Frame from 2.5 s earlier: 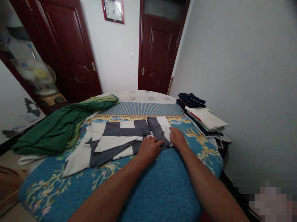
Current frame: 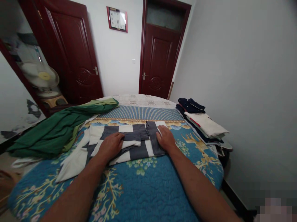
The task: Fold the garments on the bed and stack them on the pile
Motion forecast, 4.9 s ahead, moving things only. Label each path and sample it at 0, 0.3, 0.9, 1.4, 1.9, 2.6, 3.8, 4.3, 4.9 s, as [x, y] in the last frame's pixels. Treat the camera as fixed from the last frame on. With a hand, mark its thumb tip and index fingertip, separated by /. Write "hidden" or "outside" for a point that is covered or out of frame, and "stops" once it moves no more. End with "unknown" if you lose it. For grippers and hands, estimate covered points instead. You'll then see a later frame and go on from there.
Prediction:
gray and white striped shirt: [122, 144] [125, 146] [124, 144] [112, 147] [112, 147] [112, 147] [111, 147] [110, 148] [112, 149]
left hand: [122, 140]/[125, 137] [120, 141]/[123, 138] [122, 140]/[124, 138] [119, 138]/[123, 133] [125, 141]/[124, 131] [120, 139]/[124, 132] [119, 142]/[122, 135] [128, 144]/[128, 135] [129, 144]/[122, 135]
right hand: [158, 132]/[157, 127] [170, 133]/[172, 133] [159, 125]/[161, 127] [123, 140]/[126, 139] [131, 138]/[127, 137] [133, 138]/[136, 131] [135, 138]/[134, 132] [133, 139]/[133, 132] [131, 126]/[137, 124]

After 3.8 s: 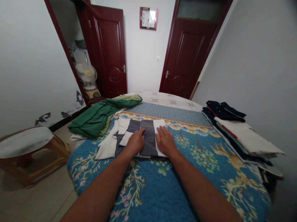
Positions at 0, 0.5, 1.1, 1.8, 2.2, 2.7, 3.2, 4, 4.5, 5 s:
gray and white striped shirt: [135, 139] [134, 140] [135, 140] [137, 139] [135, 138] [136, 139] [140, 140] [170, 140] [153, 141] [151, 141]
left hand: [143, 136]/[145, 130] [151, 139]/[151, 131] [151, 140]/[145, 129] [152, 140]/[145, 129] [140, 135]/[142, 130] [132, 130]/[135, 127] [127, 128]/[130, 124] [138, 130]/[141, 128] [144, 132]/[143, 129] [138, 135]/[141, 127]
right hand: [157, 135]/[156, 129] [155, 136]/[156, 129] [154, 123]/[158, 121] [160, 138]/[164, 130] [162, 148]/[166, 138] [161, 134]/[164, 138] [163, 133]/[165, 133] [184, 127]/[189, 128] [158, 124]/[157, 125] [156, 140]/[157, 131]

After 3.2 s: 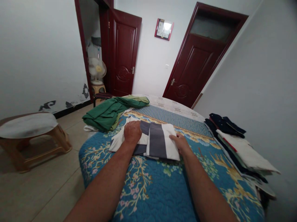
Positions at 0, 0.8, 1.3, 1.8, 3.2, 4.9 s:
gray and white striped shirt: [148, 139] [176, 144] [160, 142] [158, 142] [158, 145] [161, 142]
left hand: [138, 126]/[140, 123] [147, 130]/[149, 128] [152, 133]/[150, 130] [146, 134]/[148, 128] [159, 132]/[156, 127] [150, 136]/[151, 135]
right hand: [170, 137]/[170, 137] [191, 134]/[195, 135] [168, 127]/[166, 128] [163, 142]/[164, 133] [161, 124]/[164, 126] [174, 136]/[172, 135]

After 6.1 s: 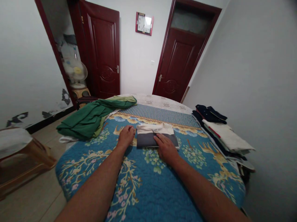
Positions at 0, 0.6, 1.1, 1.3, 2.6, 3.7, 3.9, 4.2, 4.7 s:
left hand: [133, 127]/[134, 128] [140, 131]/[137, 128] [140, 129]/[139, 125] [142, 127]/[141, 122] [152, 132]/[153, 125] [155, 135]/[154, 127] [154, 135]/[154, 127] [154, 135]/[154, 128] [157, 137]/[158, 128]
right hand: [160, 146]/[154, 137] [171, 132]/[173, 134] [177, 133]/[175, 135] [173, 133]/[174, 134] [170, 132]/[171, 126] [160, 123]/[165, 122] [159, 127]/[164, 123] [158, 136]/[164, 129] [160, 138]/[163, 130]

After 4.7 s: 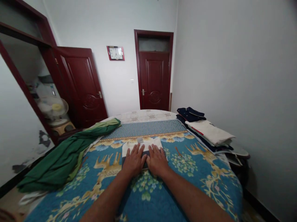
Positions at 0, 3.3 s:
gray and white striped shirt: [143, 152] [148, 158]
left hand: [144, 156]/[144, 146] [132, 150]/[131, 150]
right hand: [148, 157]/[149, 146] [163, 149]/[159, 148]

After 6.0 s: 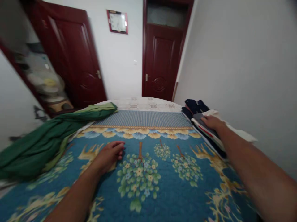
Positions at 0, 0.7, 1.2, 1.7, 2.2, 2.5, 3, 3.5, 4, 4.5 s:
dark green garment: [44, 143] [44, 143] [44, 143] [44, 143] [44, 143] [44, 143] [44, 143] [44, 143] [43, 145] [68, 158]
left hand: [125, 146]/[125, 144] [71, 146]/[63, 144] [45, 152]/[36, 157] [36, 153]/[28, 150] [2, 161]/outside [6, 146]/[8, 146] [7, 153]/outside [12, 155]/[7, 151] [0, 162]/[1, 163] [93, 143]/[96, 148]

